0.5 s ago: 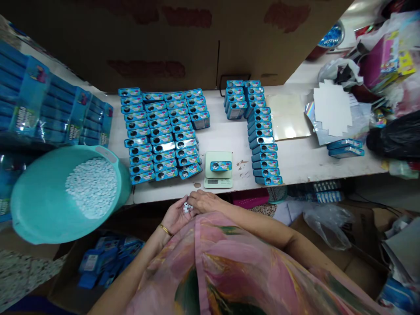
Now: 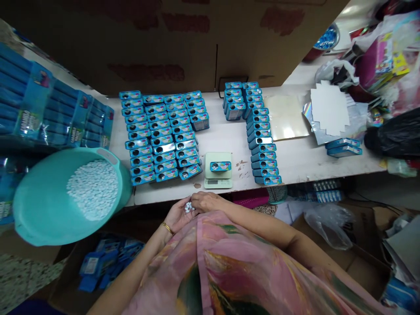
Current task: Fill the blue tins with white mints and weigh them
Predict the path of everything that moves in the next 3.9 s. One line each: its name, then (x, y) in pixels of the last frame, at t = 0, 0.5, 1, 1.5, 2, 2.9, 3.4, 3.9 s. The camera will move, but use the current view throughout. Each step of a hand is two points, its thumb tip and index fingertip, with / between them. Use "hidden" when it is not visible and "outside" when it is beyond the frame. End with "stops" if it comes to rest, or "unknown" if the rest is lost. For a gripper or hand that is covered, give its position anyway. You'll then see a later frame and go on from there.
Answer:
blue mint tin: (220, 166) (219, 167) (202, 128) stops
blue mint tin: (236, 109) (236, 109) (236, 109) (232, 111) (215, 165) (218, 164) (218, 164) (210, 163)
handful of white mints: (188, 207) (189, 202) (171, 204) (166, 206) (177, 198) (178, 210) (181, 201) (197, 173)
left hand: (192, 198)/(196, 194) (190, 195)/(196, 191) (172, 197)/(177, 192) (167, 198)/(171, 195) (179, 191)/(183, 187) (182, 201)/(189, 196) (182, 193)/(185, 190) (195, 164)/(202, 161)
right hand: (194, 209)/(195, 208) (219, 179)/(215, 167) (209, 130)/(203, 121) (235, 112)/(232, 116) (217, 169)/(213, 168) (184, 208)/(183, 206) (228, 171)/(231, 161) (215, 175)/(202, 169)

